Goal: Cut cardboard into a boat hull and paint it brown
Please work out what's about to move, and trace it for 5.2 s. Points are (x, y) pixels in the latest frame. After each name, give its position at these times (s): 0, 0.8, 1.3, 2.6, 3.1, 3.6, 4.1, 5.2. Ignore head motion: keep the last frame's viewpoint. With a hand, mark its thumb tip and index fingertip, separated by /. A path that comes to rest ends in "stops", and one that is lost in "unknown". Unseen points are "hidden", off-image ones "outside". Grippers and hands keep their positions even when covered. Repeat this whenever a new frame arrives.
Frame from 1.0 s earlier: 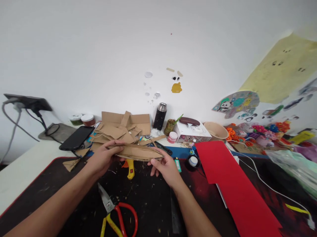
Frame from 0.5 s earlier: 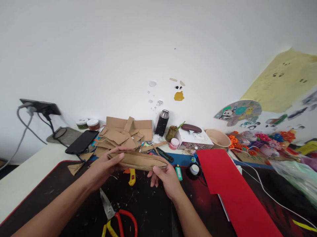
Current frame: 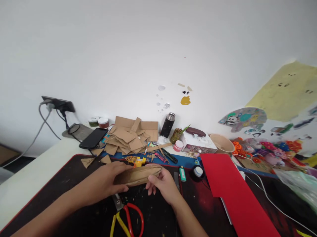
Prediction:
cardboard boat hull: (137, 176) (152, 200) (154, 196) (155, 199) (152, 196) (151, 200) stops
left hand: (125, 186)/(133, 169) (144, 209)/(153, 195) (148, 207)/(156, 190) (140, 205)/(154, 186) (137, 198)/(152, 185) (136, 201)/(151, 189) (137, 205)/(155, 190) (140, 202)/(154, 190)
right hand: (148, 176)/(145, 168) (183, 183)/(176, 187) (176, 177)/(170, 181) (185, 157)/(180, 161) (178, 155)/(174, 159) (175, 156)/(171, 160) (175, 158)/(172, 163) (194, 161)/(190, 167)

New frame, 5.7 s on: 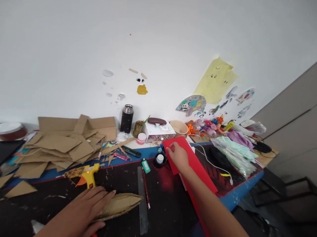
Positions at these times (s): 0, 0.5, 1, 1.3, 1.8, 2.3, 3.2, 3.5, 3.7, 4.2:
red paper sheet: (195, 170) (195, 170) (202, 184) (202, 184) (198, 184) (195, 185) (194, 166) stops
left hand: (99, 218)/(117, 195) (99, 218)/(117, 194) (99, 217)/(117, 196) (100, 216)/(116, 195) (100, 217)/(115, 197) (101, 220)/(117, 196) (110, 225)/(121, 192) (110, 226)/(121, 192) (110, 224)/(120, 192) (105, 215)/(120, 194)
right hand: (168, 148)/(170, 148) (166, 152)/(167, 151) (178, 146)/(179, 146) (181, 143)/(181, 144) (182, 142)/(184, 139) (179, 147)/(179, 145) (168, 155)/(166, 153) (160, 161)/(163, 154) (158, 163)/(162, 155) (157, 164)/(162, 155)

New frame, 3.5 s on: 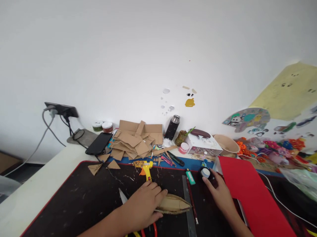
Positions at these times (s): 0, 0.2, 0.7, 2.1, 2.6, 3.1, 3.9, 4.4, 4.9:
black bottle with white cap: (206, 175) (204, 175) (205, 176) (194, 162) (194, 161) (194, 160) stops
brown paint jar: (108, 128) (108, 128) hidden (108, 129) (106, 129) (129, 143) (167, 170) (164, 169) (163, 170)
white jar lid: (107, 124) (107, 124) hidden (107, 125) (107, 125) (127, 140) (167, 165) (165, 162) (164, 165)
left hand: (162, 219)/(169, 193) (162, 218)/(169, 192) (157, 208)/(167, 194) (115, 124)/(108, 125) (115, 128)/(107, 123) (139, 143)/(134, 137) (177, 177)/(179, 164) (177, 168)/(171, 160) (172, 169)/(175, 164)
right hand: (204, 176)/(207, 169) (202, 177)/(205, 170) (201, 178)/(205, 170) (191, 164)/(195, 159) (194, 165)/(198, 158) (194, 163)/(192, 160) (166, 176)/(169, 158) (164, 175)/(167, 161) (164, 176)/(167, 159)

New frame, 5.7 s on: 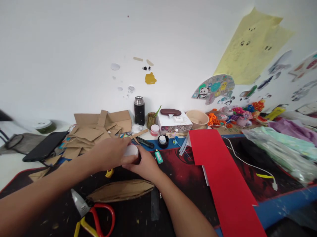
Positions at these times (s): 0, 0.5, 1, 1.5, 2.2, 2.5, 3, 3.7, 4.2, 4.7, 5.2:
brown paint jar: (134, 157) (133, 159) (133, 158) (131, 159) (131, 159) (131, 156) (131, 158) (132, 155) (135, 152) (147, 144) (159, 139)
white jar lid: (131, 151) (128, 156) (130, 151) (127, 154) (127, 155) (128, 147) (121, 147) (119, 132) (144, 131) (146, 134) (143, 135)
left hand: (134, 154)/(127, 148) (123, 160)/(138, 152) (137, 153)/(125, 149) (127, 159)/(133, 150) (124, 161)/(134, 151) (134, 149)/(124, 149) (128, 143)/(122, 152) (121, 127)/(120, 137) (147, 135)/(146, 128) (146, 140)/(149, 133) (145, 139)/(145, 133)
right hand: (122, 168)/(129, 146) (120, 170)/(126, 146) (121, 170)/(127, 149) (118, 172)/(124, 148) (118, 171)/(124, 148) (121, 169)/(129, 145) (120, 170)/(127, 147) (119, 168)/(128, 147) (124, 163)/(132, 147) (138, 149)/(144, 138) (153, 143)/(157, 134)

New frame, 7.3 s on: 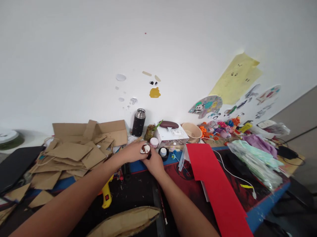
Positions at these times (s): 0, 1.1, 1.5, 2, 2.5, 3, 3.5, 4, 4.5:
black bottle with white cap: (163, 153) (164, 154) (165, 154) (163, 151) (168, 153) (171, 158) stops
left hand: (146, 154)/(148, 147) (150, 155)/(150, 138) (149, 153)/(149, 137) (149, 154)/(149, 138) (148, 150)/(145, 135) (147, 153)/(148, 141) (145, 151)/(145, 137) (147, 145)/(148, 134) (149, 140)/(149, 128)
right hand: (142, 157)/(144, 146) (161, 155)/(168, 145) (163, 154)/(167, 151) (164, 154)/(169, 145) (166, 157)/(170, 147) (175, 157)/(176, 152) (170, 147)/(168, 145) (159, 125)/(161, 125) (155, 122)/(155, 125)

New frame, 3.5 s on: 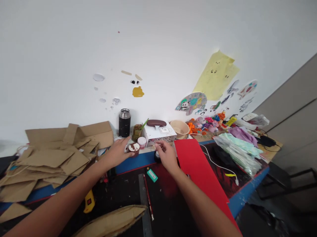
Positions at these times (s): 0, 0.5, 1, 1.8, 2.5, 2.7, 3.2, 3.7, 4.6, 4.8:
green paintbrush: (145, 123) (146, 123) (144, 121) (153, 122) (149, 125) (150, 127) (145, 125) (144, 127) (142, 125) (141, 125)
left hand: (132, 151)/(132, 137) (133, 145)/(134, 134) (136, 140)/(135, 128) (137, 139)/(135, 127) (138, 132)/(136, 125) stops
right hand: (156, 144)/(155, 143) (146, 124)/(148, 124) (141, 121)/(141, 124) (156, 114)/(154, 121) (154, 118)/(150, 125) (154, 120)/(149, 126) (148, 118)/(146, 122) (145, 121)/(145, 124) (140, 125)/(142, 128) (138, 125)/(142, 129)

